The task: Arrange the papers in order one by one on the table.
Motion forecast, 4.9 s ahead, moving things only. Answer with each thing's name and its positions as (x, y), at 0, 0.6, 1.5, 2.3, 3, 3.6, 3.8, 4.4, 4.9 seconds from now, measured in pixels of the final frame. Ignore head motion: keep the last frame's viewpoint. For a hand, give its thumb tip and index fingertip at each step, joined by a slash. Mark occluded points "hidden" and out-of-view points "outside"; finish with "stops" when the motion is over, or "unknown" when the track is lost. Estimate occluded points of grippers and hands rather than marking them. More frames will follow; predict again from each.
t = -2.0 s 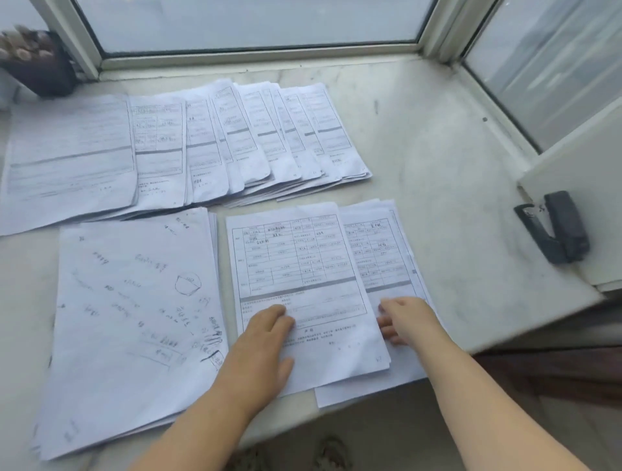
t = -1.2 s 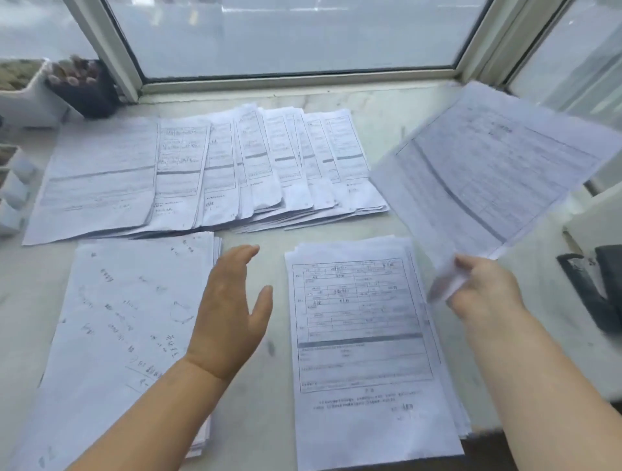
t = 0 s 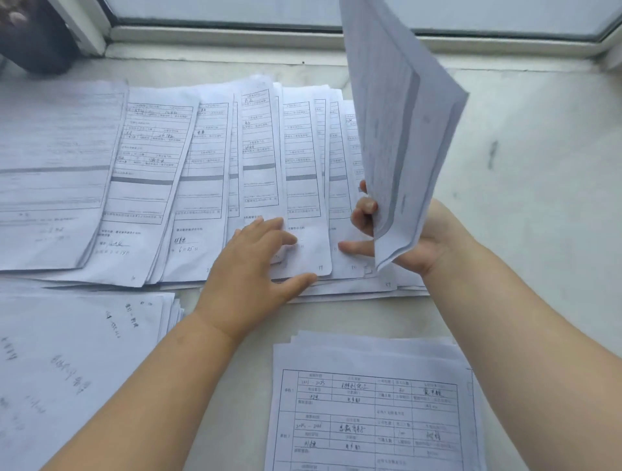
printed form sheets: (400, 126) (392, 117) (340, 197) hidden hidden hidden hidden hidden hidden
scribbled paper sheet: (68, 369) (68, 369) (68, 369) (68, 369) (68, 369) (68, 369) (68, 369) (97, 396) (78, 407)
left hand: (314, 276)/(295, 241) (285, 261)/(274, 228) (252, 261)/(285, 214) (284, 263)/(303, 223) outside outside outside outside outside
right hand: (371, 195)/(363, 187) (358, 182)/(349, 169) (329, 215)/(320, 209) (376, 241)/(383, 228) outside outside outside outside outside

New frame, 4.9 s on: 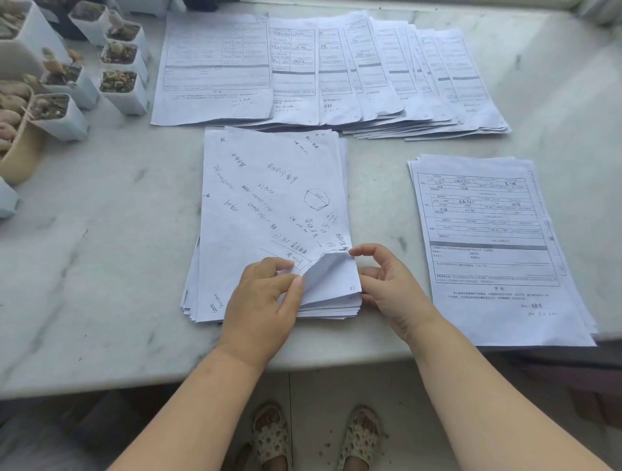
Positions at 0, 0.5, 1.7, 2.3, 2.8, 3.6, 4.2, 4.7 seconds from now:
scribbled paper sheet: (272, 216) (273, 218) outside (579, 85) (552, 71) (507, 92) stops
fanned row of printed forms: (330, 75) (330, 75) (330, 75) (343, 84) (341, 87) (329, 77) stops
left hand: (297, 278)/(300, 296) (315, 293)/(305, 285) (508, 128)/(490, 81) (455, 126)/(457, 103) (464, 138)/(455, 115) (511, 113)/(490, 107) (324, 261)/(331, 240) (322, 304)/(314, 286)
right hand: (347, 280)/(346, 257) (334, 267)/(346, 255) outside outside/(616, 112) (581, 110)/(581, 101) (555, 112)/(557, 105) (401, 256)/(400, 256) (354, 296)/(354, 268)

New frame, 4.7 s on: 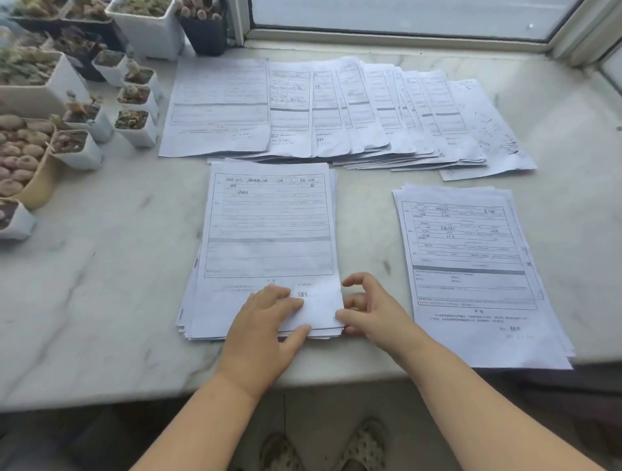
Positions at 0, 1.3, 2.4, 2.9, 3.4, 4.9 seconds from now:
sparsely filled printed form: (267, 243) (268, 239) (270, 240) (268, 239) (581, 197) (542, 273)
stack of filled printed forms: (471, 270) (471, 270) (471, 270) (471, 270) (471, 270) (458, 269)
left hand: (308, 324)/(302, 306) (288, 309)/(282, 318) (284, 293)/(275, 315) (285, 294)/(290, 317) (477, 346)/(455, 287) (511, 345)/(524, 295)
right hand: (339, 316)/(339, 290) (329, 298)/(327, 281) (329, 301)/(335, 266) (312, 265)/(317, 285) (602, 279)/(596, 274) (621, 313)/(607, 313)

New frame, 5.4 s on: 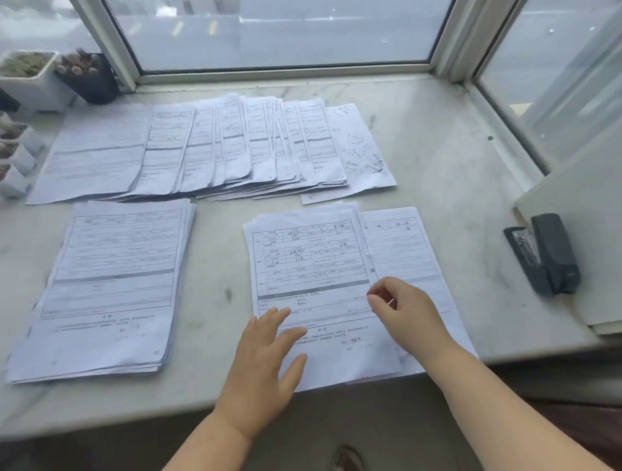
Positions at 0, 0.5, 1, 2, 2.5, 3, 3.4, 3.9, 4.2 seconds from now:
printed form sheets: (109, 284) (109, 284) (109, 284) (108, 278) (103, 278) (102, 278) (95, 279) (93, 280) (113, 211)
left hand: (305, 358)/(308, 335) (122, 366)/(133, 344) (116, 358)/(132, 343) (97, 344)/(118, 337) (79, 326)/(93, 346) (90, 347)/(109, 344) (77, 329)/(96, 337) (85, 374)/(117, 339) (49, 298)/(64, 257)
right hand: (371, 296)/(368, 300) (179, 331)/(181, 320) (149, 342)/(148, 315) (148, 335)/(133, 320) (136, 326)/(153, 308) (130, 313)/(147, 335) (142, 297)/(138, 326) (150, 310)/(143, 315) (178, 256)/(174, 268)

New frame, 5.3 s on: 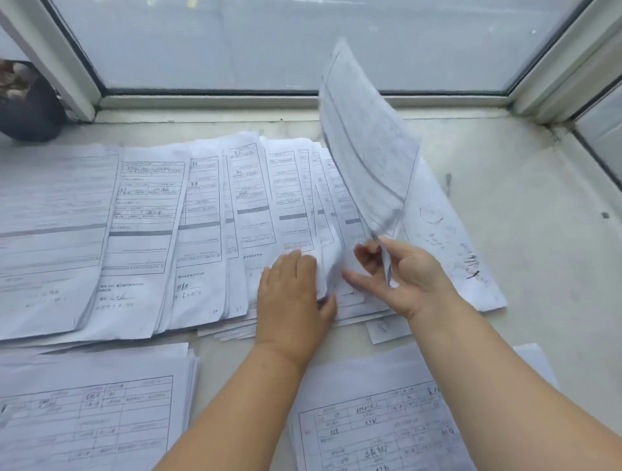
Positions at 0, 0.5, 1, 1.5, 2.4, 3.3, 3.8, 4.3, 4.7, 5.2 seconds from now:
printed form sheets: (369, 160) (348, 138) (348, 161) (320, 218) (321, 215) (321, 215) (321, 215) (324, 225) (322, 220) (326, 211)
left hand: (328, 298)/(311, 274) (311, 279)/(306, 268) (232, 283)/(224, 240) (255, 287)/(265, 246) (274, 273)/(283, 290) (267, 257)/(256, 288) (293, 275)/(279, 246) (296, 264)/(276, 292) (291, 262)/(268, 292) (290, 281)/(303, 228)
right hand: (370, 239)/(371, 240) (360, 223)/(356, 223) (369, 230)/(370, 224) (323, 246)/(318, 252) (315, 264)/(314, 275) (310, 269)/(309, 273) (328, 256)/(334, 228) (328, 257)/(339, 265) (325, 243)/(333, 262) (382, 245)/(370, 247)

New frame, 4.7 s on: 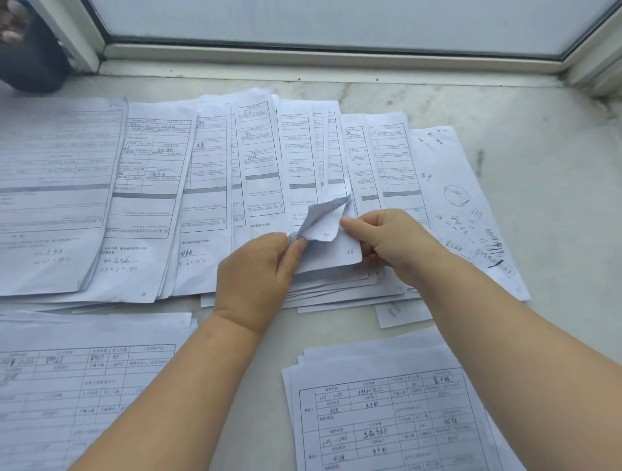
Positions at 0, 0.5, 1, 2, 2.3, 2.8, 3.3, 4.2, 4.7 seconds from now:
fanned row of printed forms: (209, 199) (208, 199) (215, 201) (222, 199) (219, 200) (217, 197) (218, 197) (189, 198) (190, 207)
left hand: (300, 238)/(273, 268) (298, 258)/(315, 202) (337, 275)/(331, 242) (314, 242)/(293, 269) (308, 235)/(290, 270) (345, 274)/(323, 256) (326, 263)/(312, 201) (274, 279)/(269, 250) (330, 297)/(313, 247)
right hand: (338, 220)/(345, 241) (399, 226)/(386, 227) (375, 255)/(369, 255) (368, 222)/(360, 239) (363, 211)/(351, 243) (353, 237)/(366, 244) (370, 209)/(357, 232) (346, 199)/(339, 223) (352, 232)/(346, 221)

